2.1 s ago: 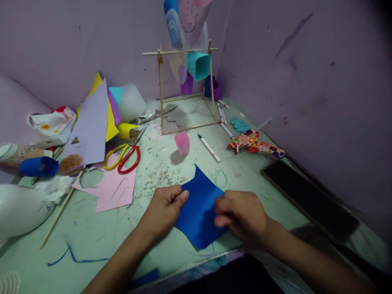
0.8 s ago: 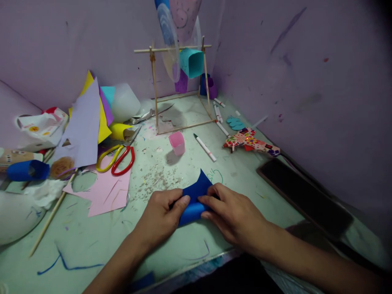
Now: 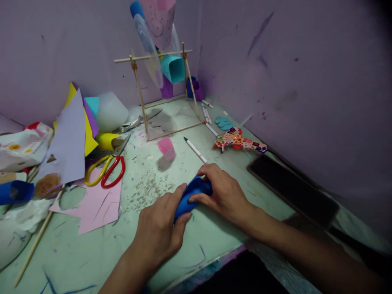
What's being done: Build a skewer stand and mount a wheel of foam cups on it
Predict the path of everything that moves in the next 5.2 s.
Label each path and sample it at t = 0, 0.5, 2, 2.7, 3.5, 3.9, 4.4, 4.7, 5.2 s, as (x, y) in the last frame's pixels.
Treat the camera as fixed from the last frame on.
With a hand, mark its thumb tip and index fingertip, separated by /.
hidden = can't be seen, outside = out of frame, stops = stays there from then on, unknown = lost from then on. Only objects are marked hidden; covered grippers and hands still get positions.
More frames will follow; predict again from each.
blue foam sheet: (191, 196) (182, 203) (160, 196) (179, 225) (179, 205) (182, 205) (182, 200) (180, 201) (177, 193)
left hand: (185, 213)/(185, 186) (183, 213)/(182, 192) (108, 191)/(140, 172) (161, 205)/(170, 198) (187, 228)/(183, 234) (184, 210)/(173, 228) (184, 205)/(178, 214) (179, 218)/(180, 200) (172, 190)/(167, 185)
right hand: (188, 198)/(197, 178) (194, 203)/(189, 191) (193, 182)/(177, 177) (201, 216)/(194, 180) (200, 215)/(197, 216) (198, 213)/(195, 192) (201, 220)/(192, 202) (200, 210)/(194, 200) (198, 195)/(197, 194)

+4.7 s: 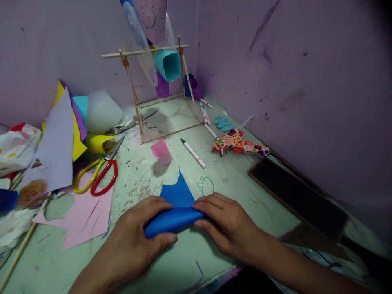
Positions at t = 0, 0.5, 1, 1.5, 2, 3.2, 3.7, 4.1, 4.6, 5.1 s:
blue foam sheet: (175, 212) (173, 202) (172, 200) (182, 199) (184, 204) (177, 205) (148, 192) (156, 195) (162, 197) (163, 205)
left hand: (174, 232)/(175, 210) (166, 200)/(162, 192) (159, 181)/(155, 190) (177, 189)/(183, 180) (182, 191)/(185, 197) (195, 219)/(190, 211) (174, 213)/(173, 201) (180, 216)/(172, 208) (182, 216)/(175, 212) (182, 206)/(177, 201)
right hand: (197, 222)/(190, 210) (195, 205)/(194, 203) (192, 202)/(190, 200) (192, 201)/(190, 200) (188, 206)/(191, 203) (181, 222)/(187, 224) (188, 217)/(185, 216) (172, 172)/(168, 154) (164, 208)/(169, 194) (173, 239)/(170, 231)

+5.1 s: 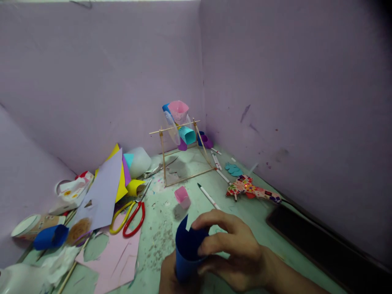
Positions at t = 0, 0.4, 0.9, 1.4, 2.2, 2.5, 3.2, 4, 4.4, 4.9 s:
blue foam sheet: (190, 247) (161, 233) (167, 227) (194, 272) (190, 269) (187, 264) (183, 263) (186, 263) (186, 268) (189, 266)
left hand: (205, 254)/(200, 249) (180, 242)/(177, 236) (175, 239)/(173, 228) (170, 272)/(165, 238) outside (173, 279)/outside (167, 261)/(166, 268) (164, 264)/(167, 269) (168, 277)/(170, 265) outside
right hand: (202, 272)/(201, 261) (190, 240)/(187, 219) (187, 235)/(187, 234) (220, 267)/(230, 273) (221, 292)/(207, 279) (212, 267)/(211, 270) (185, 283)/(180, 266) (185, 287)/(188, 280) (190, 293)/(186, 291) (205, 286)/(198, 278)

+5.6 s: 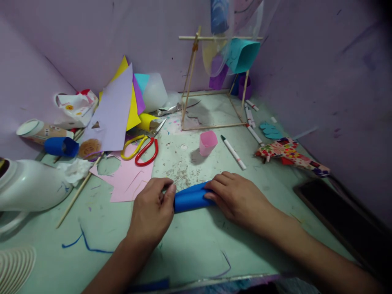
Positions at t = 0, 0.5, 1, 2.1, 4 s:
blue foam sheet: (192, 198) (193, 197) (195, 200) (216, 195) (202, 246)
left hand: (175, 186)/(176, 187) (177, 182)/(179, 188) (185, 204)/(181, 192) (188, 215)/(184, 178) (190, 205)/(188, 208)
right hand: (206, 194)/(206, 192) (208, 190)/(209, 188) (207, 193)/(206, 191) (224, 197)/(217, 189) (193, 274)/(176, 237)

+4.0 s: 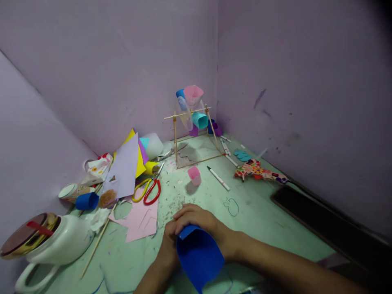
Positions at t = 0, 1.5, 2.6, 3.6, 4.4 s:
blue foam sheet: (200, 256) (212, 238) (207, 221) (205, 215) (207, 211)
left hand: (191, 230)/(190, 233) (194, 271)/(207, 245) (200, 239)/(198, 223) (190, 213)/(185, 222) (193, 220)/(179, 201)
right hand: (188, 263)/(175, 238) (236, 255)/(229, 252) (225, 235)/(216, 215) (212, 206)/(217, 188) (218, 217)/(219, 203)

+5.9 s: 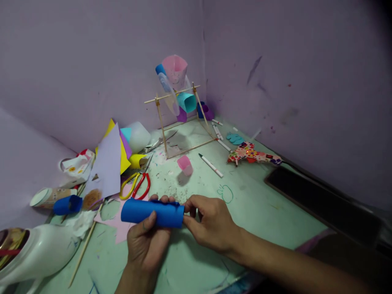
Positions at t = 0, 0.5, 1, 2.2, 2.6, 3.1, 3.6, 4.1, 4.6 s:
blue foam sheet: (153, 214) (157, 214) (154, 217) (166, 220) (166, 218) (191, 216) (216, 213) (187, 214) (179, 234)
left hand: (154, 214)/(153, 199) (159, 215)/(156, 199) (155, 218)/(157, 202) (152, 229)/(154, 199) (147, 234)/(156, 198) (125, 204)/(145, 192) (131, 212)/(150, 201) (137, 204)/(140, 204) (179, 241)/(175, 205)
right hand: (186, 218)/(185, 214) (183, 219)/(185, 231) (181, 220)/(192, 228) (186, 225)/(185, 235) (188, 219)/(187, 226) unknown

